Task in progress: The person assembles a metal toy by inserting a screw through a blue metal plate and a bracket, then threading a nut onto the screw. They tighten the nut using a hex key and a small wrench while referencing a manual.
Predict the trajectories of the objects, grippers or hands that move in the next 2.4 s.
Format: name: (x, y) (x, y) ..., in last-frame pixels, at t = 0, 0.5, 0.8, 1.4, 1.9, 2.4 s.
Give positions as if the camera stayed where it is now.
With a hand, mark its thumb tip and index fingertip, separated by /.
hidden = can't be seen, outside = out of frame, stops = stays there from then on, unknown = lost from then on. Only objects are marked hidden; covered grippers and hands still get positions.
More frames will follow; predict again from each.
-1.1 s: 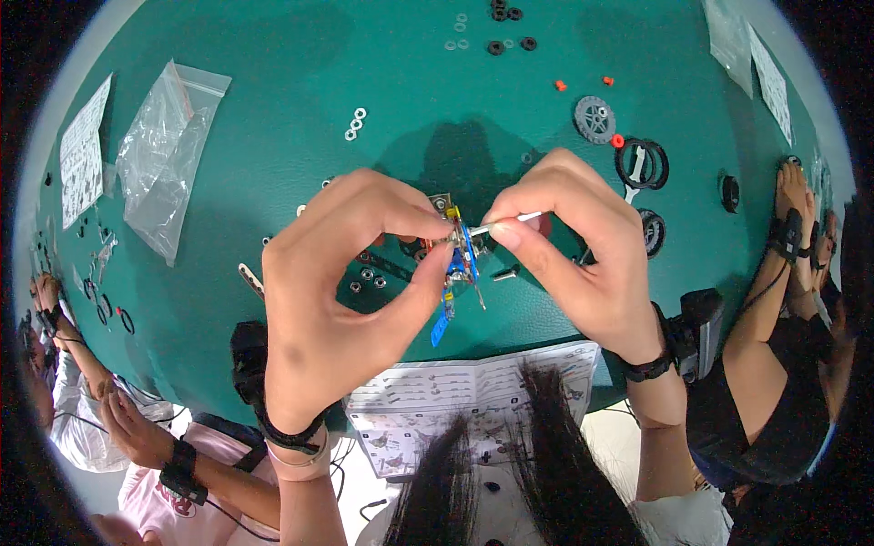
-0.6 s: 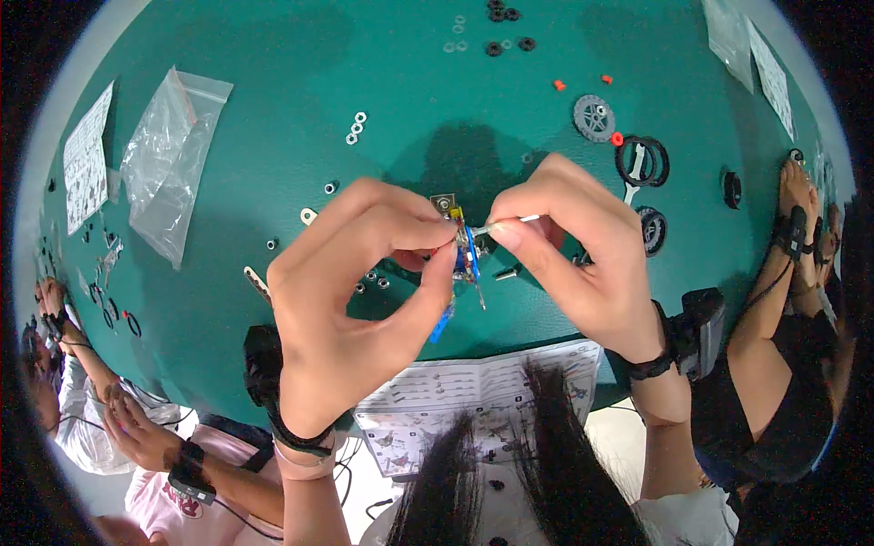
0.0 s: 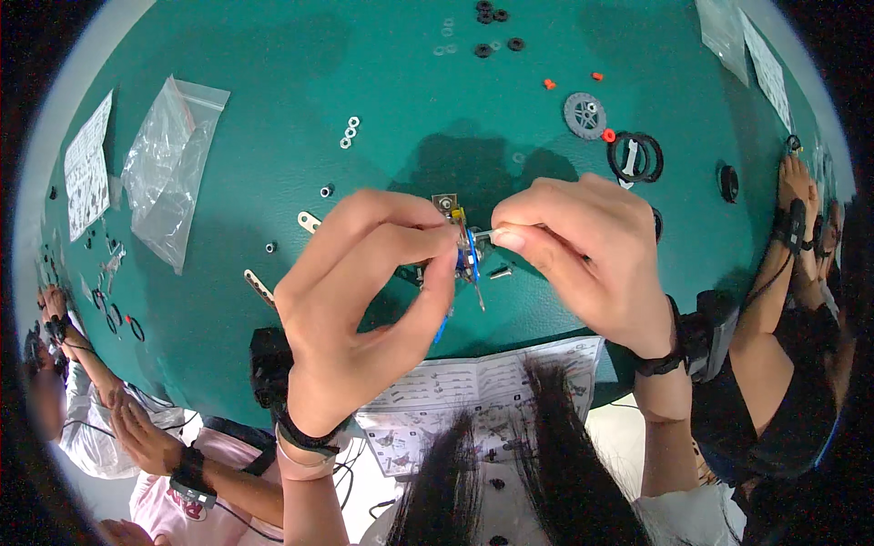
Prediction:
partly built metal toy with blue and red plates: (464, 255) (461, 249) (457, 252) (457, 253) (454, 249) (447, 248)
thin silver hex key tool: (489, 233) (487, 221) (503, 215) (487, 221) (486, 216) (481, 209)
left hand: (431, 249)/(437, 238) (441, 252)/(444, 205) (440, 242)/(447, 205) (435, 242)/(445, 209) (436, 236)/(431, 216) (414, 221)/(438, 196)
right hand: (503, 234)/(510, 226) (504, 227)/(508, 222) (505, 230)/(515, 216) (506, 233)/(510, 215) (499, 221)/(510, 208) (499, 214)/(504, 203)

